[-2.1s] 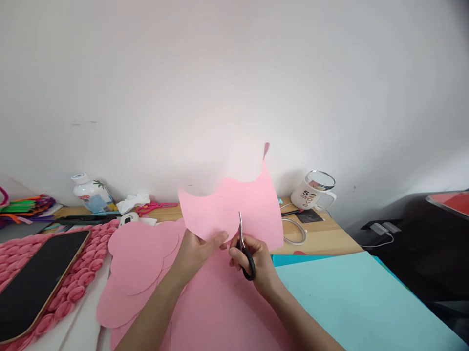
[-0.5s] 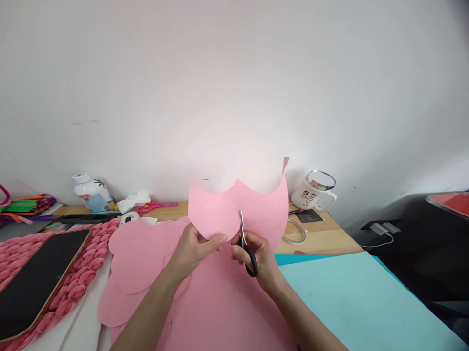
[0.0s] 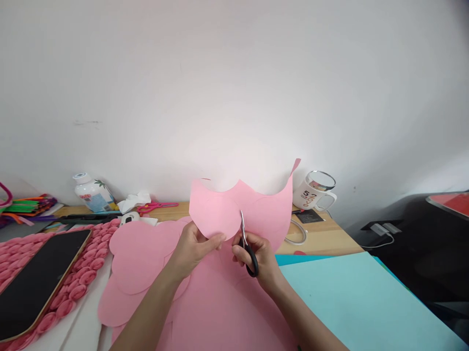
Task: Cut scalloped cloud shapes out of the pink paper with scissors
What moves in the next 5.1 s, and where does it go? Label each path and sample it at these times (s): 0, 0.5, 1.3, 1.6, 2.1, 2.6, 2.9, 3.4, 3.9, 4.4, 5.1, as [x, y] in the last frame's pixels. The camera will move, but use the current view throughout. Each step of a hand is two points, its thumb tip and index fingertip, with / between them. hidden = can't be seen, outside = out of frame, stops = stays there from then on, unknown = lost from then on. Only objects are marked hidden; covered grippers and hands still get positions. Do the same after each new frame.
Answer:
left hand: [225, 235]/[219, 243] [223, 232]/[218, 232] [230, 238]/[229, 242] [229, 237]/[230, 230] [229, 237]/[227, 234] [227, 237]/[225, 233] [227, 237]/[224, 235] [231, 235]/[230, 232] [231, 236]/[229, 225] stops
right hand: [231, 246]/[237, 253] [231, 246]/[238, 256] [229, 251]/[234, 252] [230, 250]/[233, 250] [230, 250]/[232, 250] [230, 250]/[233, 253] [231, 249]/[236, 256] [230, 252]/[235, 256] [230, 255]/[238, 257] [230, 259]/[241, 256] [230, 259]/[238, 257]

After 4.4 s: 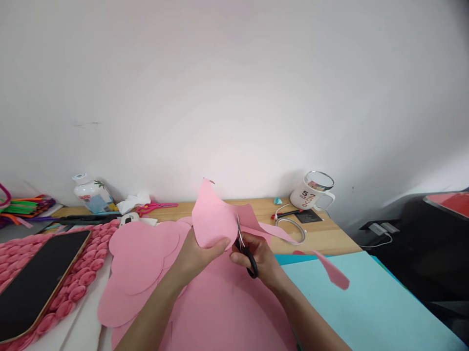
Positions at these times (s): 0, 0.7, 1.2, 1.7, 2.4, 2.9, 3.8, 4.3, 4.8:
left hand: [231, 236]/[229, 222] [231, 236]/[228, 222] [230, 236]/[228, 223] [229, 237]/[227, 223] [229, 238]/[227, 228] [228, 237]/[227, 229] [224, 235]/[222, 234] [226, 231]/[224, 231] [228, 236]/[227, 227]
right hand: [230, 259]/[241, 256] [229, 259]/[237, 257] [229, 259]/[239, 256] [229, 259]/[240, 256] [230, 253]/[234, 256] [230, 252]/[232, 254] [231, 251]/[234, 256] [230, 253]/[230, 253] [231, 254]/[235, 256]

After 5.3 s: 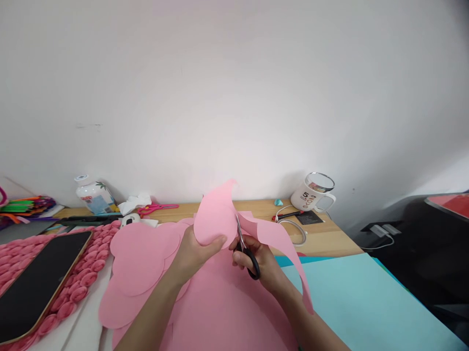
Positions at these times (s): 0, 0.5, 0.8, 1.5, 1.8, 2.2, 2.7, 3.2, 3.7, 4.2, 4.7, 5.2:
pink paper offcut with long tail: hidden hidden [272, 235] [247, 222] stops
left hand: [227, 237]/[226, 229] [226, 234]/[226, 229] [229, 237]/[228, 225] [226, 238]/[224, 221] [226, 237]/[227, 232] [224, 235]/[225, 233] [223, 234]/[222, 233] [224, 234]/[225, 230] [220, 226]/[216, 224] [225, 229]/[218, 232] [227, 232]/[216, 230] [228, 232]/[218, 231]
right hand: [234, 256]/[234, 254] [233, 256]/[233, 256] [231, 255]/[234, 250] [233, 250]/[242, 257] [233, 251]/[239, 256] [235, 246]/[235, 248] [232, 257]/[227, 253] [231, 260]/[225, 253] [229, 260]/[224, 253] [224, 261]/[228, 261] [223, 260]/[231, 260] [223, 260]/[232, 261]

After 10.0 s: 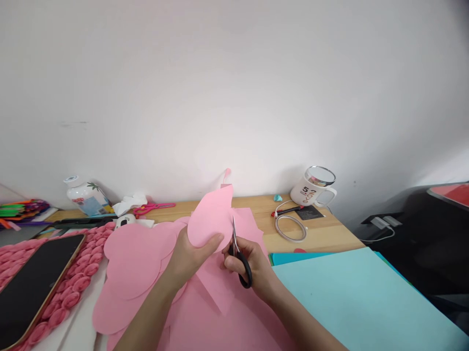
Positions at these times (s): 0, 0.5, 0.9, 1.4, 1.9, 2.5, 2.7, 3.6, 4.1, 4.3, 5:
left hand: [224, 233]/[222, 236] [224, 233]/[222, 235] [221, 232]/[217, 231] [221, 233]/[217, 231] [222, 236]/[219, 232] [220, 235]/[216, 232] [218, 234]/[215, 231] [220, 236]/[217, 229] [221, 235]/[218, 231] [219, 233]/[215, 230] [216, 230]/[212, 231]

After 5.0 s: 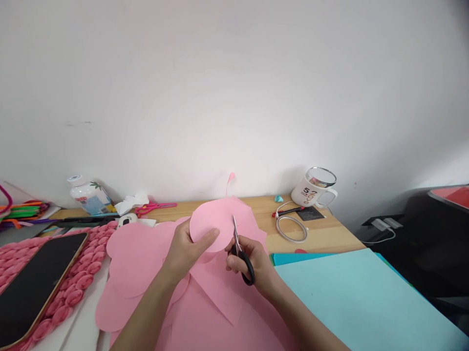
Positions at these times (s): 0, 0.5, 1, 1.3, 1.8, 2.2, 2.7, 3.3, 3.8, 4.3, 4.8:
left hand: [218, 229]/[214, 230] [216, 226]/[212, 230] [225, 232]/[220, 238] [224, 230]/[222, 247] [227, 236]/[222, 249] [226, 238]/[220, 251] [224, 235]/[216, 253] [226, 235]/[218, 255] [224, 234]/[215, 256] [223, 229]/[217, 255] [228, 236]/[223, 248]
right hand: [224, 260]/[229, 256] [227, 260]/[229, 256] [226, 258]/[229, 256] [224, 254]/[229, 252] [224, 258]/[233, 245] [224, 256]/[233, 246] stops

